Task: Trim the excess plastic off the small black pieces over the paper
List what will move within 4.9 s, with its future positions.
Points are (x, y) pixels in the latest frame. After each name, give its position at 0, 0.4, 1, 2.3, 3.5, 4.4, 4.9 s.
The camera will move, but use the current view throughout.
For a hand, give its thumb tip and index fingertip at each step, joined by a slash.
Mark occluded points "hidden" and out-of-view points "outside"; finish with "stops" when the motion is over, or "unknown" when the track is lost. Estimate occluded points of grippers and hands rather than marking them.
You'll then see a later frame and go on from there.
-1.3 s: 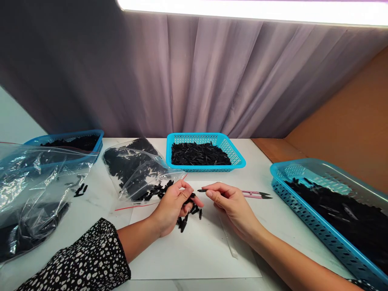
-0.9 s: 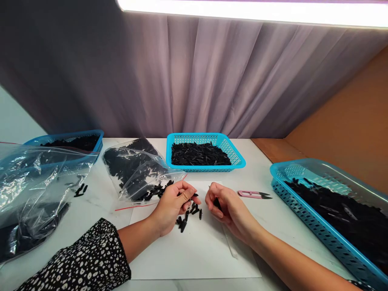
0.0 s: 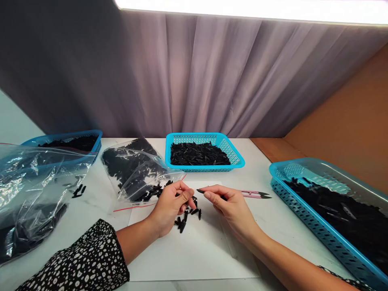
small bunch of black plastic pieces: (210, 193) (205, 191) (206, 190) (222, 198) hidden (224, 200) (224, 201)
left hand: (198, 186)/(189, 195) (199, 190)/(194, 191) (202, 192)/(193, 196) (199, 191)/(193, 196) (200, 190)/(197, 194) (201, 192)/(195, 198) (197, 193)/(196, 192)
right hand: (203, 191)/(198, 192) (208, 184)/(205, 197) (208, 184)/(211, 197) (203, 192)/(198, 192) (209, 184)/(213, 196) (203, 195)/(198, 193) (215, 180)/(219, 197)

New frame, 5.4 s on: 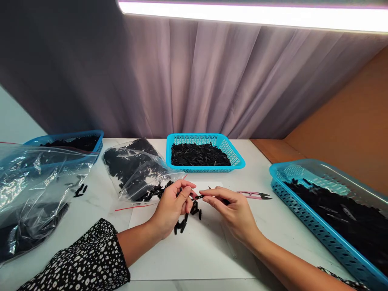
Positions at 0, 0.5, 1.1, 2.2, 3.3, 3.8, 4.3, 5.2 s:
white-handled craft knife: (222, 226) (222, 226) (222, 226) (222, 226) (222, 226) (222, 226) (222, 226) (246, 225)
small bunch of black plastic pieces: (223, 200) (218, 195) (208, 189) (207, 193) (206, 197) hidden hidden hidden
left hand: (196, 185)/(195, 188) (196, 185)/(196, 200) (201, 193)/(199, 193) (205, 202)/(200, 201) (205, 198)/(195, 197) (202, 199)/(200, 197) (200, 196)/(196, 197) (194, 193)/(194, 193)
right hand: (203, 196)/(198, 195) (207, 189)/(201, 189) (211, 184)/(207, 191) (209, 187)/(212, 200) (202, 193)/(198, 198) unknown

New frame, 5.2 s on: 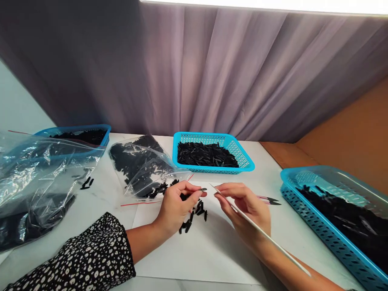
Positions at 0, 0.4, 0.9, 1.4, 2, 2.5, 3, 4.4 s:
white-handled craft knife: (258, 229) (260, 235) (261, 238) (259, 242) (242, 241) (255, 242) (245, 240) (262, 218)
left hand: (202, 192)/(201, 192) (199, 191)/(200, 193) (201, 195)/(199, 199) (199, 196)/(200, 205) (200, 198)/(200, 207) (201, 197)/(199, 202) (199, 195)/(198, 198) (200, 198)/(198, 198)
right hand: (218, 197)/(221, 198) (215, 200)/(217, 200) (213, 202)/(215, 205) (213, 205)/(214, 205) (214, 208)/(212, 211) (221, 202)/(216, 204) (217, 208)/(215, 214) (223, 189)/(226, 195)

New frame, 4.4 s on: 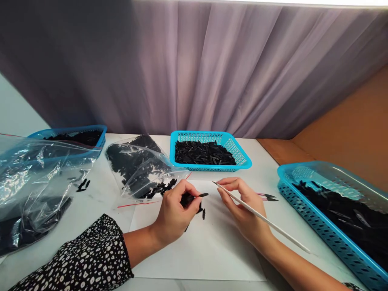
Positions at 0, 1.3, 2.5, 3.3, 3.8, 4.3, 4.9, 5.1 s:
white-handled craft knife: (259, 215) (228, 226) (222, 222) (228, 168) (254, 231) (245, 239) (241, 243) (232, 248)
left hand: (198, 197)/(195, 198) (200, 199)/(195, 192) (203, 204)/(201, 189) (200, 205)/(201, 186) (199, 204)/(199, 185) stops
right hand: (220, 188)/(223, 194) (224, 188)/(216, 193) (239, 198)/(231, 207) (230, 181)/(222, 179) (217, 206)/(219, 212) (219, 210)/(205, 211) (214, 212)/(203, 212) (212, 210)/(196, 200)

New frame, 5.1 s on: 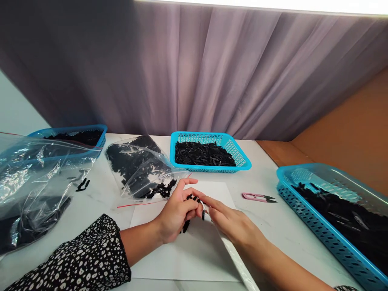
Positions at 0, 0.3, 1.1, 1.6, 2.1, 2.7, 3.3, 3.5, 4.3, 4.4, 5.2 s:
pink thread snips: (259, 197) (259, 197) (259, 197) (259, 197) (259, 197) (259, 197) (259, 197) (259, 197) (252, 195) (252, 196) (234, 191)
white-handled craft knife: (231, 249) (241, 245) (207, 215) stops
handful of small black plastic pieces: (192, 198) (192, 198) (189, 196) (192, 200) (184, 194) (188, 197) (187, 195) (187, 197) (187, 198) (188, 199) (185, 194)
left hand: (199, 207)/(198, 184) (200, 207)/(197, 184) (204, 190)/(202, 192) (207, 194)/(210, 196) (199, 190)/(199, 189) (204, 192)/(200, 188) (200, 187)/(202, 186) (205, 195)/(206, 195) (210, 197)/(204, 197) (211, 199)/(205, 198) (203, 188)/(196, 193)
right hand: (212, 211)/(196, 200) (216, 202)/(204, 196) (226, 178)/(223, 182) (209, 181)/(200, 170) (214, 189)/(211, 187) (211, 195)/(207, 194) (213, 192)/(211, 191) (213, 192)/(210, 193) (248, 196)/(243, 193) (249, 197)/(246, 195) (235, 193)/(216, 179)

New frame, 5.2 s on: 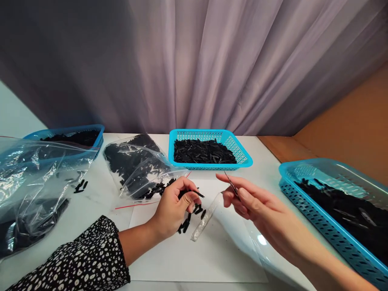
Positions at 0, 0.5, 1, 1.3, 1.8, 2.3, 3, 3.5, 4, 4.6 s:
pink thread snips: (235, 191) (212, 201) (209, 201) (210, 201) (210, 202) (210, 203) (247, 210) (228, 222) (242, 201) (246, 200)
handful of small black plastic pieces: (184, 194) (183, 195) (182, 197) (182, 198) (182, 200) (183, 202) (188, 204) (189, 207) (191, 205) (193, 209)
left hand: (202, 188)/(195, 193) (201, 188)/(194, 193) (202, 189)/(195, 195) (202, 190)/(196, 195) (200, 191)/(196, 197) (201, 191)/(197, 197) (211, 200)/(205, 205) (209, 202)/(211, 208) (215, 202)/(209, 209) (219, 211)/(213, 210)
right hand: (236, 192)/(216, 178) (222, 209)/(207, 189) (220, 211)/(206, 191) (220, 210)/(206, 191) (221, 213)/(206, 191) (229, 210)/(210, 191) (220, 205)/(217, 205) (223, 212)/(214, 218) (225, 198)/(223, 196) (219, 202)/(221, 207)

